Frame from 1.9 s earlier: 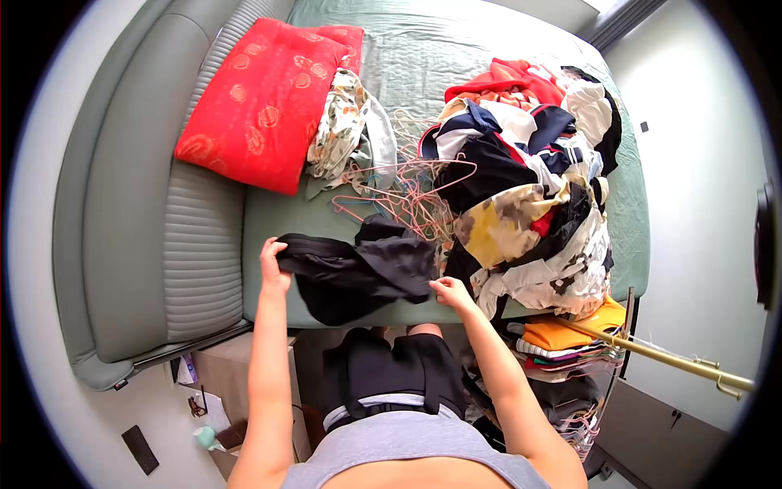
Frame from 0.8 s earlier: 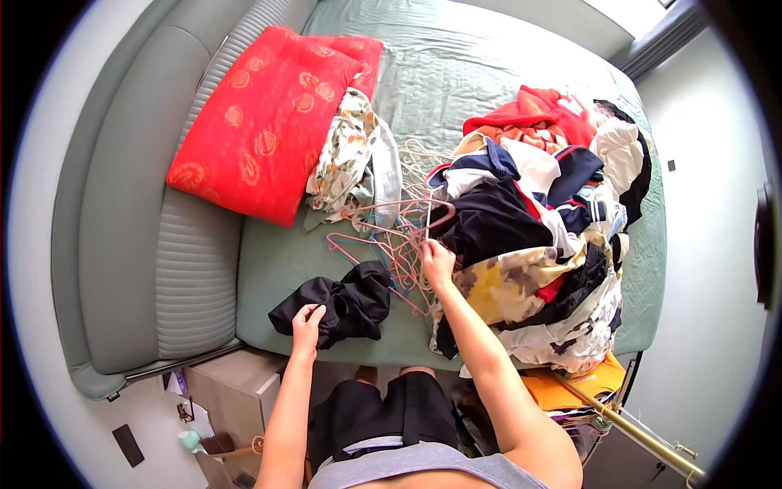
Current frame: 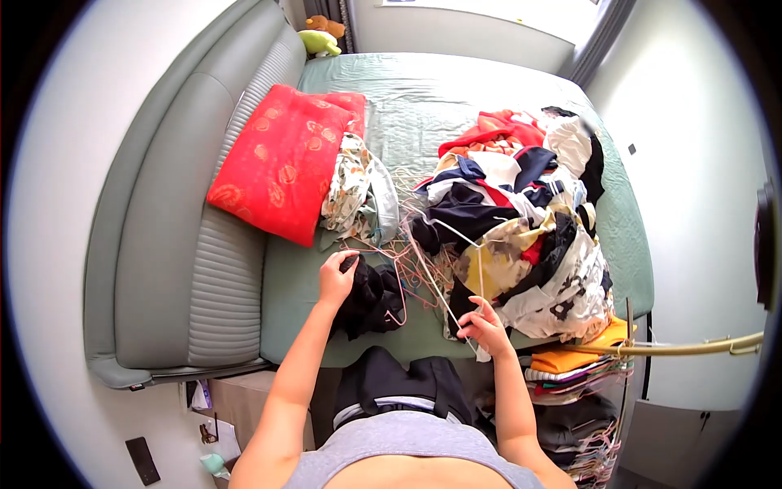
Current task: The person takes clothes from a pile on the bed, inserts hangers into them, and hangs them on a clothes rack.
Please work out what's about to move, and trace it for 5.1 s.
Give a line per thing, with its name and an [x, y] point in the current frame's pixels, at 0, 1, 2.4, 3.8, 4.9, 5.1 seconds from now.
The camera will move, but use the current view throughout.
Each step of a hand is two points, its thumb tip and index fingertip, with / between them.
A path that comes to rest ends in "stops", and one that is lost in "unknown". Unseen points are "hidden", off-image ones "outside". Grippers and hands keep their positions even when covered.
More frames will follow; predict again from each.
black shorts: [369, 298] [392, 354] [439, 357] [537, 451] [589, 429] [583, 420]
white wire hanger: [447, 269] [450, 340] [456, 322] [553, 462] [608, 422] [608, 420]
left hand: [358, 259]/[354, 253] [388, 319]/[385, 309] [370, 329]/[373, 322] [565, 417]/[581, 407] [560, 381]/[560, 376] [563, 380]/[562, 376]
right hand: [475, 316]/[470, 299] [504, 362]/[495, 359] [523, 320]/[520, 314] outside/[542, 487] [602, 423]/[603, 422] [603, 418]/[602, 419]

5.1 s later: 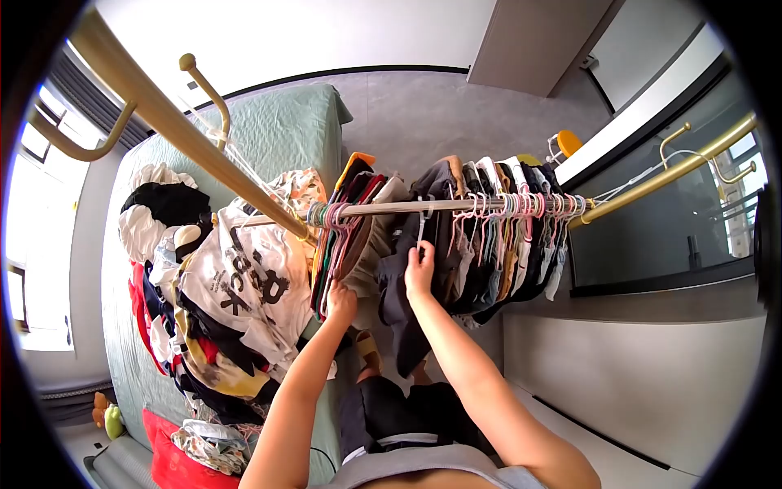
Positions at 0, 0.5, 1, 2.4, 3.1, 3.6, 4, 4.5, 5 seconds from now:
black shorts: [403, 291] [394, 281] [369, 286] [431, 241] [409, 261] stops
white wire hanger: [422, 232] [362, 245] [341, 252] [454, 232] hidden hidden hidden hidden hidden
white T-shirt with black lettering: [248, 284] [248, 284] [248, 284] [248, 284] [248, 284] [235, 280] [240, 342] [266, 438] [278, 472]
left hand: [351, 301]/[346, 299] [353, 281]/[349, 271] [342, 328]/[333, 318] [451, 276]/[445, 253] [265, 349]/[252, 343] [245, 324]/[247, 318] [196, 409]/[192, 391] [258, 461]/[240, 463] outside
right hand: [412, 248]/[417, 244] [354, 257]/[356, 252] [391, 278]/[389, 276] [463, 274]/[463, 267] [311, 350]/[308, 348] [315, 347]/[315, 342] [279, 327]/[268, 330] [263, 426]/[261, 423] [268, 456]/[262, 458]

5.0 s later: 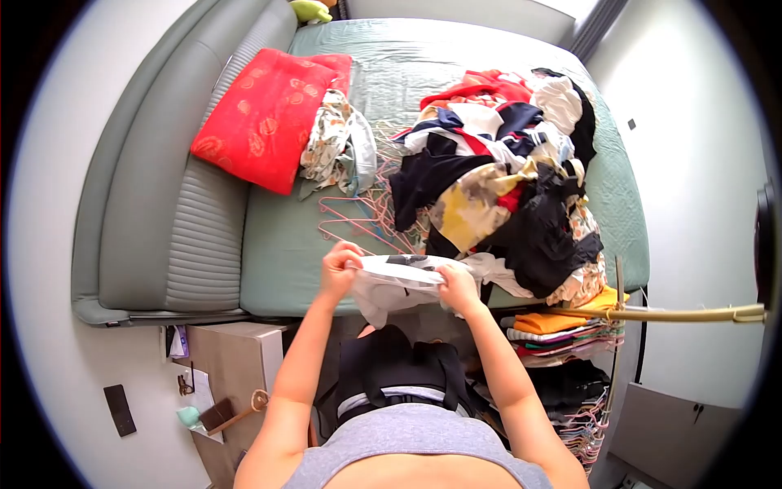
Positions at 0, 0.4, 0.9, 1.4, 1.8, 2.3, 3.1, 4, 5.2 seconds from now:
white T-shirt with black lettering: [401, 281] [353, 253] [313, 227] [307, 224] [307, 216] [323, 186] [392, 238] [540, 377] [554, 408]
light pink hanger: [354, 232] [354, 232] [353, 227] [353, 212] [343, 172] [392, 214] [433, 223] [503, 323] [538, 410]
left hand: [358, 267]/[363, 266] [298, 252]/[303, 236] [277, 254]/[268, 230] [266, 243]/[265, 225] [266, 223]/[262, 197] [362, 211]/[382, 192] [418, 217]/[408, 212] [496, 328]/[491, 321] [557, 336]/[562, 338]
right hand: [441, 281]/[435, 271] [365, 254]/[365, 257] [377, 220]/[375, 224] [356, 200]/[349, 210] [360, 194]/[364, 194] [370, 208]/[373, 212] [455, 239]/[461, 238] [557, 381]/[560, 381] [529, 421]/[520, 423]

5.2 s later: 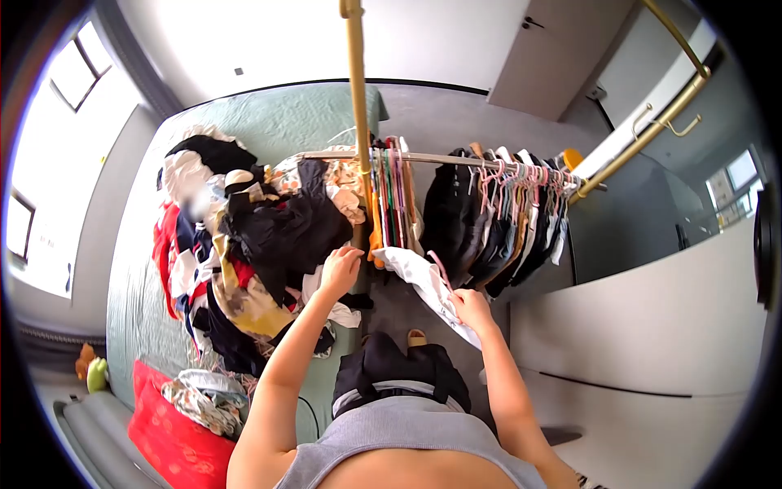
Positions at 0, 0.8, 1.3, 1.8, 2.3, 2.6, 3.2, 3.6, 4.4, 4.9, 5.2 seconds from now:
white T-shirt with black lettering: [425, 284] [449, 208] [425, 195] [391, 225] [369, 223] stops
light pink hanger: [442, 279] [456, 191] [421, 179] [399, 181] hidden hidden hidden hidden hidden hidden hidden
charcoal black garment: [291, 232] [291, 232] [291, 232] [291, 232] [291, 229] [277, 234] [298, 285] [312, 299] [272, 372] [293, 412] [312, 435]
left hand: [357, 261]/[361, 254] [412, 224]/[420, 216] [401, 218]/[400, 216] [351, 257]/[350, 249] [257, 253]/[243, 256] [275, 267]/[270, 268] [245, 300]/[245, 293] [316, 320]/[307, 297] [218, 452]/[212, 445] [286, 469]/[290, 476] [285, 478]/[281, 474]
right hand: [451, 294]/[453, 302] [456, 201]/[451, 204] [425, 189]/[425, 196] [401, 193]/[401, 178] [338, 261]/[331, 254] [276, 258]/[282, 245] [294, 286]/[287, 278] [294, 298]/[283, 281] [246, 312]/[237, 308] [286, 388]/[281, 386] [282, 460]/[282, 457]

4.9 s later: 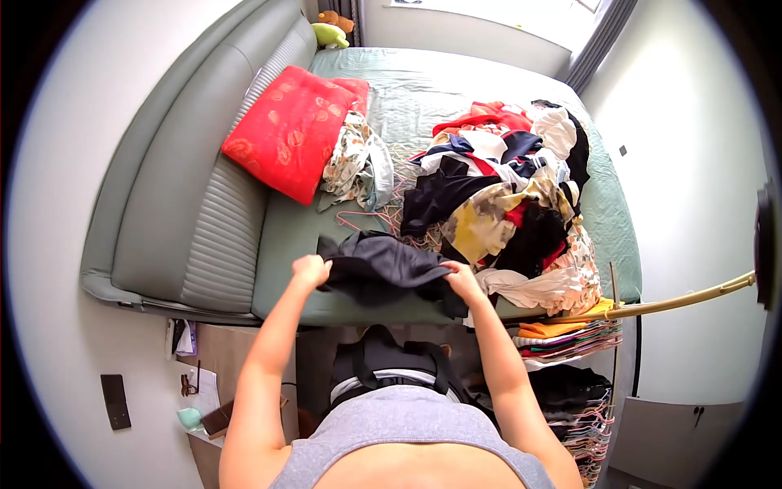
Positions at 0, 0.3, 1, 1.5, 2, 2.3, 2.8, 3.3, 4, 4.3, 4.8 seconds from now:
charcoal black garment: [385, 269] [363, 290] [379, 260] [383, 259] [384, 250] [380, 256] [373, 264] [366, 251] [369, 271] [373, 278] [379, 272]
salmon orange hanger: hidden hidden hidden [415, 202] [413, 215] [403, 201] [397, 195] [415, 211] [391, 242] [397, 262] [428, 223]
navy blue garment: [437, 196] [437, 196] [443, 194] [455, 185] [443, 180] stops
pink wire hanger: [367, 221] [367, 221] [367, 221] [367, 221] [367, 221] [356, 228] [336, 234] hidden hidden hidden hidden
left hand: [331, 264]/[317, 267] [309, 259]/[314, 254] [350, 233]/[356, 234] [368, 225]/[373, 226] [370, 210]/[364, 211] [354, 222]/[344, 225] [338, 240]/[327, 237] [325, 201]/[320, 199] [336, 208]/[328, 204] [366, 225]/[361, 223] [373, 221]/[369, 215]
right hand: [439, 272]/[437, 266] [372, 272]/[369, 269] [406, 226]/[412, 205] [467, 170]/[468, 167] [427, 218]/[427, 211] [416, 204]/[417, 203] [405, 186]/[405, 190] [428, 218]/[425, 219] [421, 259]/[418, 254] [403, 260]/[401, 256] [452, 261]/[458, 259]

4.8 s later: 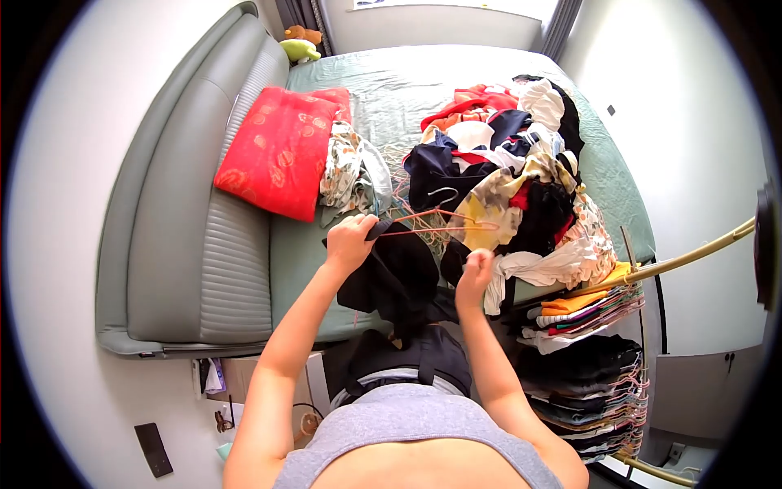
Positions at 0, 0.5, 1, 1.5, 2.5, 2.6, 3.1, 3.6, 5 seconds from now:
charcoal black garment: [393, 279] [386, 276] [406, 265] [403, 260] [463, 266] [463, 264] [534, 308] [578, 396] [609, 351]
salmon orange hanger: [434, 222] [416, 220] [400, 227] [402, 226] [490, 250] [498, 249] [578, 323] [592, 411] [629, 360]
left hand: [378, 230]/[373, 225] [339, 230]/[335, 226] [327, 233]/[331, 225] [363, 229]/[355, 216] [422, 270]/[421, 267] [430, 266]/[429, 263] [507, 293]/[507, 291] [585, 352]/[587, 352] [588, 333]/[589, 333]
right hand: [465, 256]/[471, 252] [438, 259]/[430, 258] [483, 242]/[482, 238] [443, 236]/[448, 231] [502, 274]/[502, 284] [509, 276]/[510, 290] [566, 348]/[564, 354] [575, 429]/[571, 432] [619, 358]/[613, 363]

